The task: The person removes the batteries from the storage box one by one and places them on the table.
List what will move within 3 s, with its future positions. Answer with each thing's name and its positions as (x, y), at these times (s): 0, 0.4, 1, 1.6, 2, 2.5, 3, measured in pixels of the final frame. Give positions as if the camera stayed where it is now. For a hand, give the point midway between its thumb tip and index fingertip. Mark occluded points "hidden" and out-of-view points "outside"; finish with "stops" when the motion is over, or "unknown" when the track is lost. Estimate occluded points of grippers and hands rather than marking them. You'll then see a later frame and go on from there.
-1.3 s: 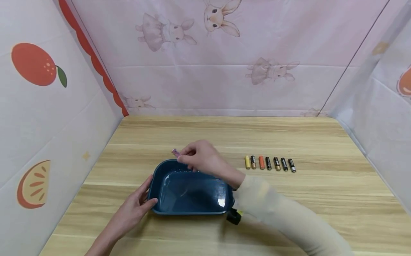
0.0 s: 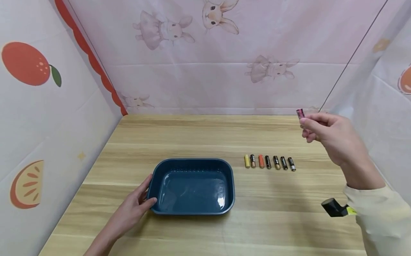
pink and black battery: (301, 115) (311, 130) (309, 145) (305, 155) (302, 160) (298, 162) (297, 163)
right hand: (297, 122) (305, 136) (302, 148) (300, 158) (298, 163) (294, 164) (294, 165)

